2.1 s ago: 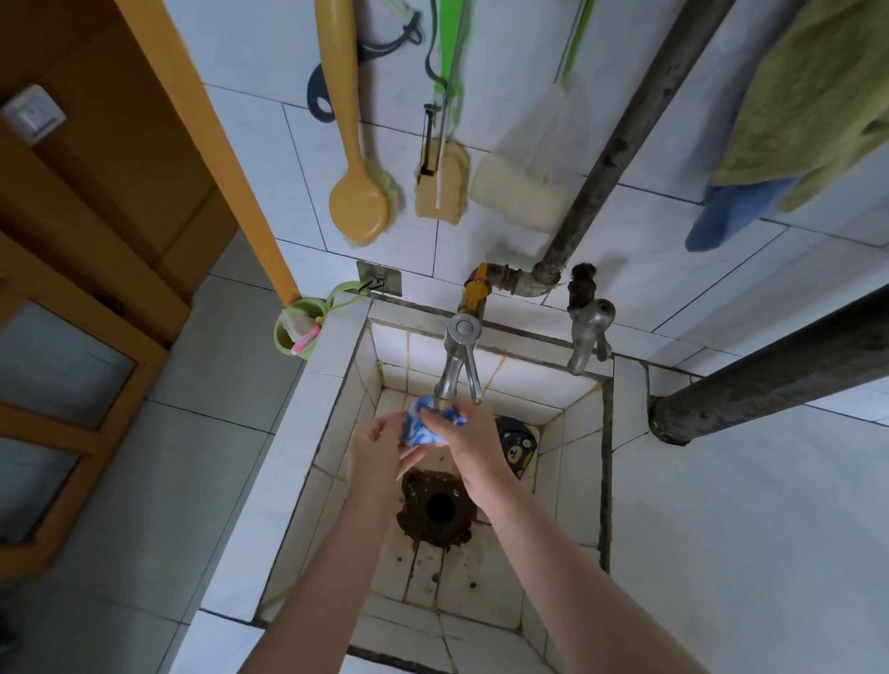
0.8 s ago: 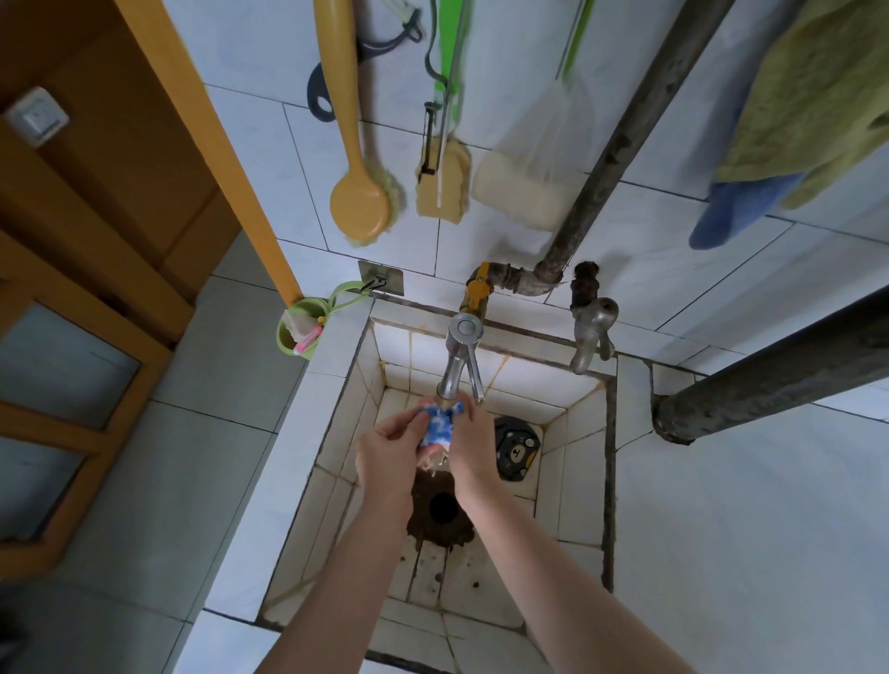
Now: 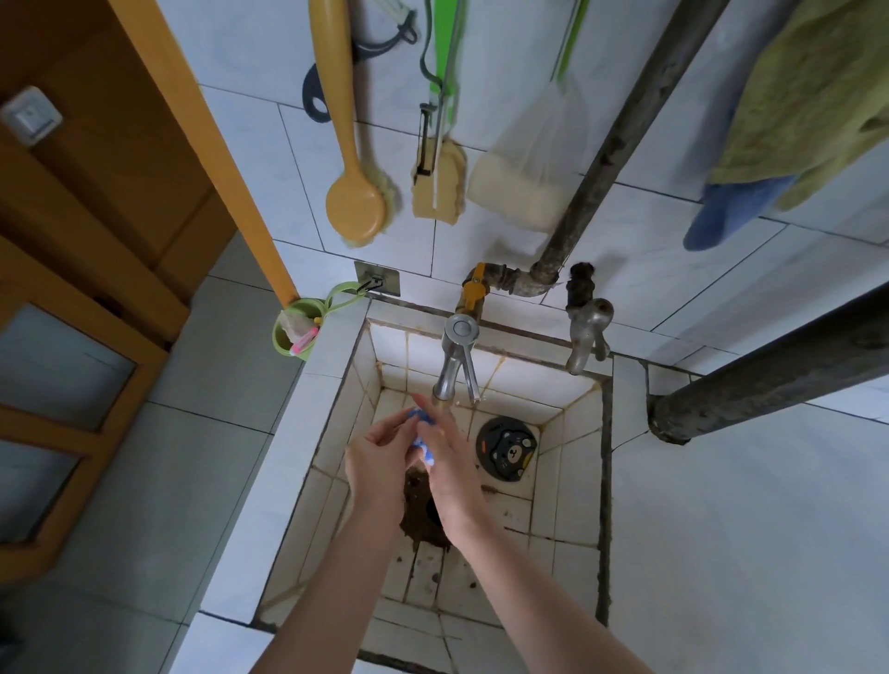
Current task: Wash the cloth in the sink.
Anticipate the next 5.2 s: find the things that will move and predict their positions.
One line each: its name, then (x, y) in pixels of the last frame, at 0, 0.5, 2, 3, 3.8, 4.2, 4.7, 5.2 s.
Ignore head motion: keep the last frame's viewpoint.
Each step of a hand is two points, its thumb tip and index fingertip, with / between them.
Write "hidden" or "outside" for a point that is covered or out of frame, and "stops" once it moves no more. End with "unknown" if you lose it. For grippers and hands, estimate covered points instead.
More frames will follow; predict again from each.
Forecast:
blue and white striped cloth: (421, 435) (434, 434) (426, 426) (419, 438) (420, 474) (462, 497) (502, 465) (526, 483)
left hand: (416, 423)/(417, 409) (426, 420)/(421, 413) (431, 420)/(424, 403) (412, 420)/(415, 407) (423, 452)/(425, 437) (448, 476)/(455, 461) (489, 477)/(499, 469) (520, 493)/(498, 456)
right hand: (420, 424)/(408, 403) (420, 389)/(424, 397) (432, 414)/(417, 413) (495, 364)/(467, 388) (443, 398)/(446, 391) (455, 514)/(455, 472) (512, 457)/(498, 431) (510, 445)/(504, 435)

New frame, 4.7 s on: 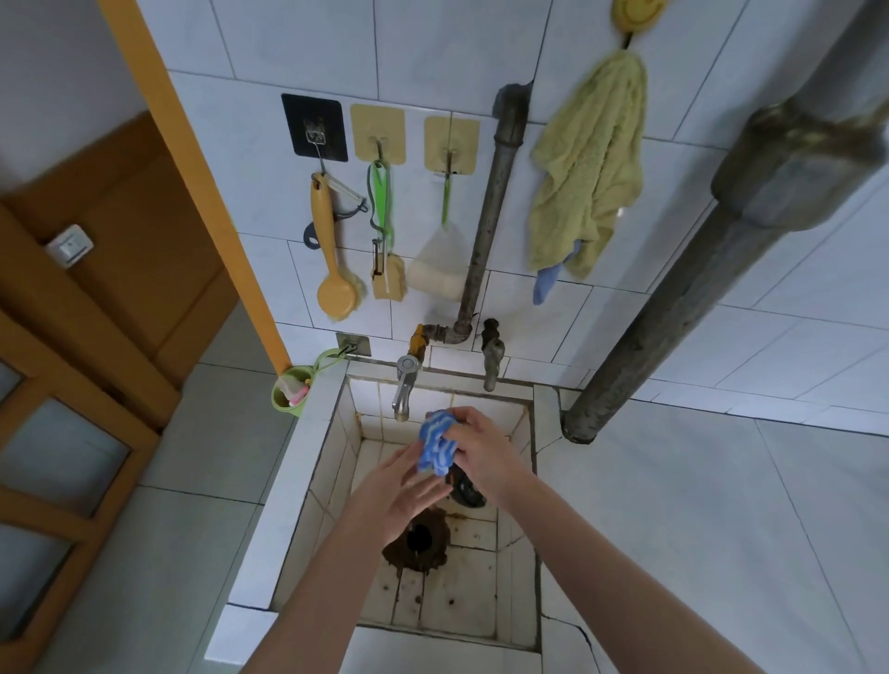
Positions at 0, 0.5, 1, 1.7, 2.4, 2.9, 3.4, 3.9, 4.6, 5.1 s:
blue and white striped cloth: (438, 443) (454, 454) (478, 468) (471, 457) (465, 447) (469, 444) (468, 449) (470, 441) (476, 449) (481, 448)
left hand: (428, 448)/(437, 447) (448, 456)/(436, 440) (418, 463)/(426, 449) (413, 483)/(420, 474) (420, 482)/(422, 472) (421, 473)/(424, 463) (422, 477)/(425, 465) (426, 479)/(427, 464) stops
right hand: (443, 437)/(435, 424) (442, 431)/(440, 428) (466, 445)/(467, 452) (453, 440)/(458, 457) (430, 442)/(448, 458) (446, 439)/(451, 452) (446, 442)/(450, 456) (450, 443)/(458, 451) (454, 449)/(456, 456) (464, 449)/(469, 457)

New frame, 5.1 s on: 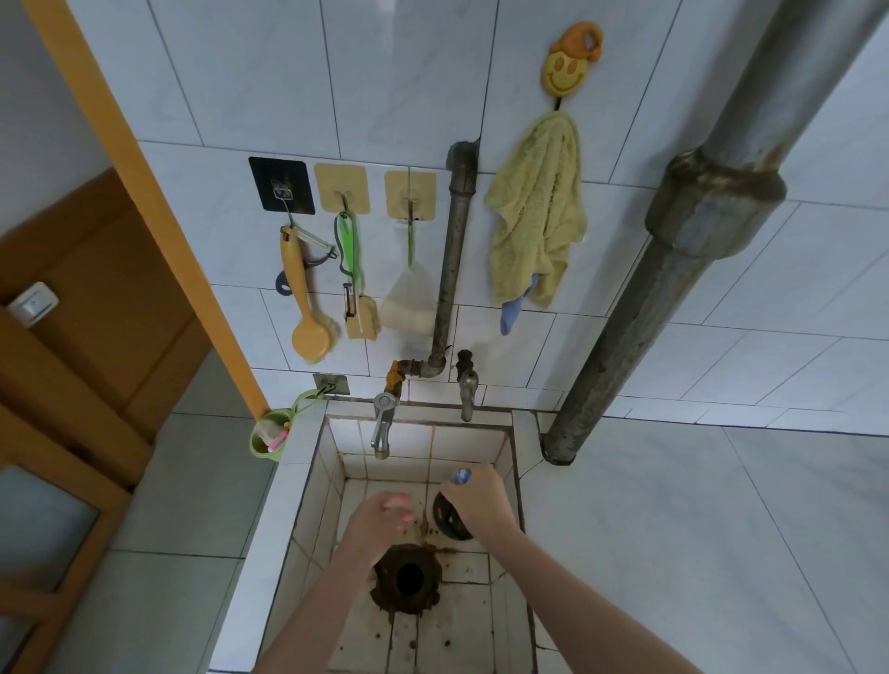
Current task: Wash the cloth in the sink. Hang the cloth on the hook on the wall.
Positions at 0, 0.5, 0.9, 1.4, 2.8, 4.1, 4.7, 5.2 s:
blue and white striped cloth: (461, 479) (436, 484) (426, 500) (428, 497) (531, 459) outside outside outside
left hand: (411, 509)/(413, 496) (436, 478)/(425, 476) (423, 483)/(418, 479) (420, 484)/(419, 473) (520, 436)/(508, 442) outside outside outside
right hand: (445, 482)/(451, 489) (403, 505)/(407, 486) (424, 501)/(431, 473) (440, 477)/(437, 470) (527, 459)/(528, 429) outside outside outside

